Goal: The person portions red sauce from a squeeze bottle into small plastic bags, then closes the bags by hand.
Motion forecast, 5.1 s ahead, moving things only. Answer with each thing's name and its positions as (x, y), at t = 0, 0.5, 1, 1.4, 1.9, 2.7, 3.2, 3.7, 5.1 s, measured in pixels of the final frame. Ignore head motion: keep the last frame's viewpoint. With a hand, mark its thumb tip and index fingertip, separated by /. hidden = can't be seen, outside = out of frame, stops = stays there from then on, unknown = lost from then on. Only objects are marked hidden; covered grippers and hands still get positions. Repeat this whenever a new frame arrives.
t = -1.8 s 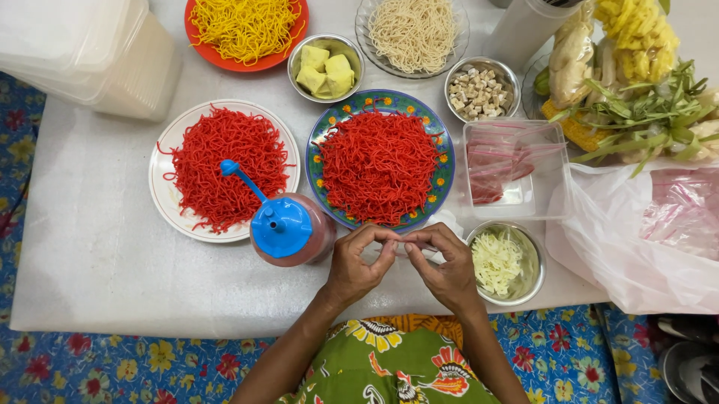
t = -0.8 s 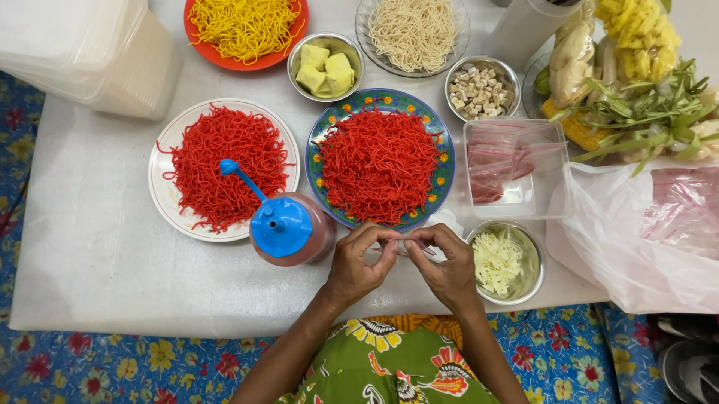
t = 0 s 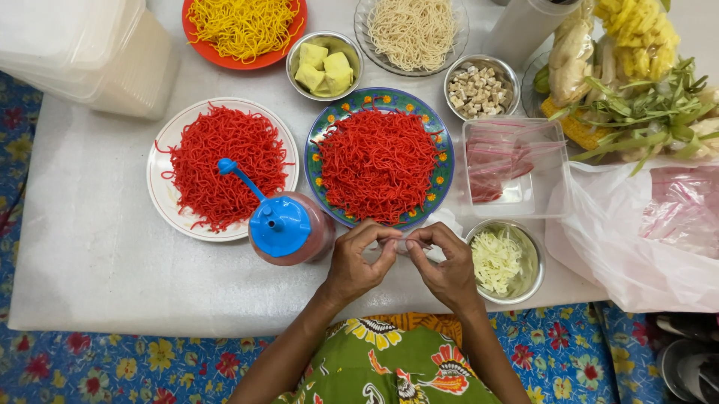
right hand: (408, 241)/(408, 241) (408, 242)/(407, 242) (406, 241)/(404, 238) (409, 241)/(408, 241) (408, 243)/(407, 243) (410, 244)/(408, 242) (412, 240)/(409, 239) (410, 241)/(408, 237) (421, 242)/(425, 221)

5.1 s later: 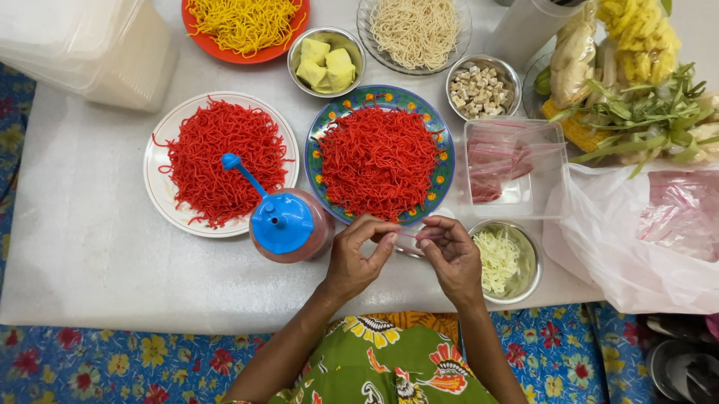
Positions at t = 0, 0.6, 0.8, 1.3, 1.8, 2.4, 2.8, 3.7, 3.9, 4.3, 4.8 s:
left hand: (395, 236)/(402, 227) (393, 237)/(399, 233) (392, 239)/(397, 234) (392, 240)/(398, 237) (396, 244)/(402, 239) (396, 244)/(400, 242) (400, 244)/(406, 240) (396, 241)/(404, 238) (396, 239)/(402, 237) (396, 241)/(403, 241) (390, 233)/(398, 227)
right hand: (421, 241)/(425, 220) (410, 245)/(413, 239) (407, 245)/(411, 240) (407, 247)/(411, 242) (406, 247)/(408, 241) (408, 245)/(408, 243) (409, 246)/(409, 244) (406, 241)/(407, 241) (408, 240)/(406, 238) (406, 243)/(405, 240) (418, 234)/(418, 228)

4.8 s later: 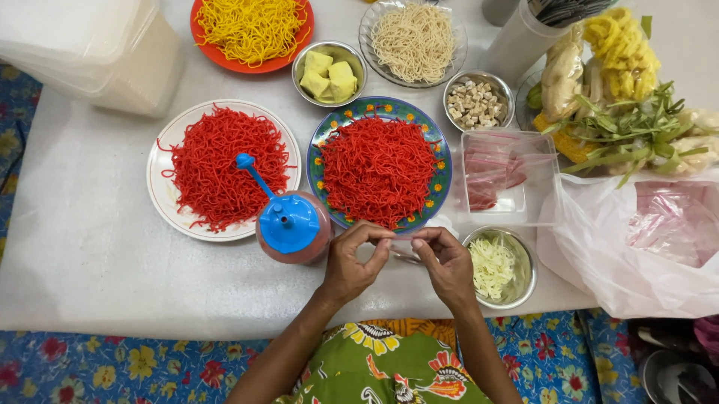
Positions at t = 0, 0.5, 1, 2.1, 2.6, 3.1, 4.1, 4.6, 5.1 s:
small clear zip bag with red seal: (403, 244) (404, 245) (403, 246) (400, 250) (400, 246) (400, 249) (399, 247) (405, 222) (418, 183)
left hand: (388, 241)/(396, 236) (396, 246)/(402, 240) (395, 245)/(402, 240) (394, 248)/(399, 244) (392, 245)/(398, 241) (392, 247)/(398, 242) (392, 246)/(396, 242) (396, 222)/(403, 211) (400, 179)/(408, 173)
right hand: (415, 243)/(414, 237) (411, 245)/(412, 236) (410, 244)/(408, 239) (403, 249)/(402, 245) (404, 245)/(402, 240) (406, 246)/(404, 243) (404, 245)/(400, 242) (414, 217)/(408, 214) (429, 175)/(428, 170)

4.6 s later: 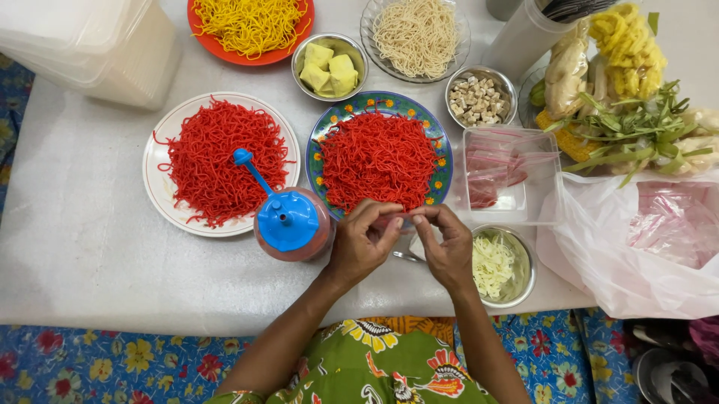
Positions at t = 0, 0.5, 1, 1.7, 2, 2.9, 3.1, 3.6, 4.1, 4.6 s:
small clear zip bag with red seal: (407, 221) (420, 181) (415, 163) (419, 166) (420, 166) (418, 180) stops
left hand: (397, 221)/(405, 210) (403, 177)/(411, 171) (396, 157)/(405, 152) (395, 159)/(404, 152) (393, 160)/(404, 153) (402, 176)/(413, 168) (406, 175)/(415, 168) (405, 176)/(408, 162) (401, 171)/(411, 168) (408, 171)/(416, 169)
right hand: (416, 216)/(410, 213) (432, 173)/(430, 169) (431, 155)/(428, 151) (437, 161)/(434, 155) (443, 162)/(435, 153) (414, 181)/(418, 165) (416, 179)/(419, 173) stops

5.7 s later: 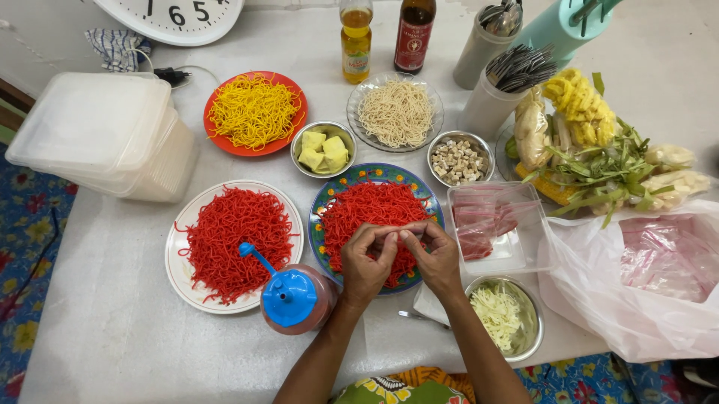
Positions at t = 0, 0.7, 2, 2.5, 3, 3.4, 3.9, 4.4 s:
left hand: (392, 236)/(398, 229) (387, 234)/(393, 229) (390, 236)/(395, 231) (384, 236)/(390, 233) (380, 235)/(384, 229) (382, 235)/(384, 230) (377, 236)/(385, 231) (375, 236)/(382, 230)
right hand: (401, 234)/(399, 230) (408, 231)/(402, 227) (407, 229)/(399, 227) (413, 230)/(404, 226) (417, 227)/(409, 223) (418, 227)/(411, 223) stops

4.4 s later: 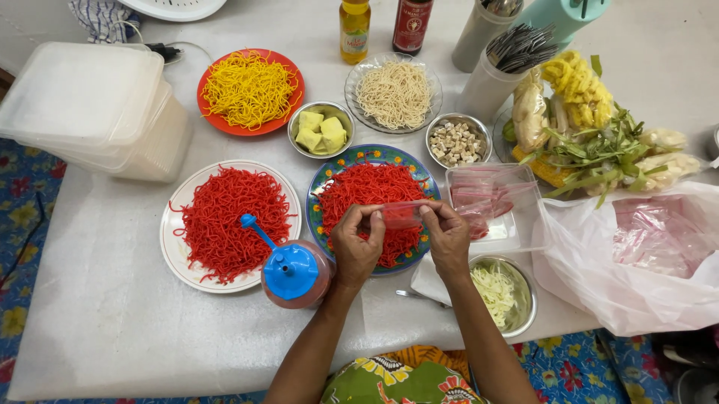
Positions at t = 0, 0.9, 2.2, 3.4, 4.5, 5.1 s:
left hand: (375, 213)/(383, 207) (380, 217)/(388, 213) (387, 221)/(391, 216) (385, 225)/(391, 220) (390, 224)/(389, 207) (387, 225)/(395, 219)
right hand: (421, 208)/(416, 203) (397, 220)/(399, 212) (394, 223)/(396, 217) (407, 223)/(403, 220) (408, 220)/(403, 217) (400, 223)/(397, 219)

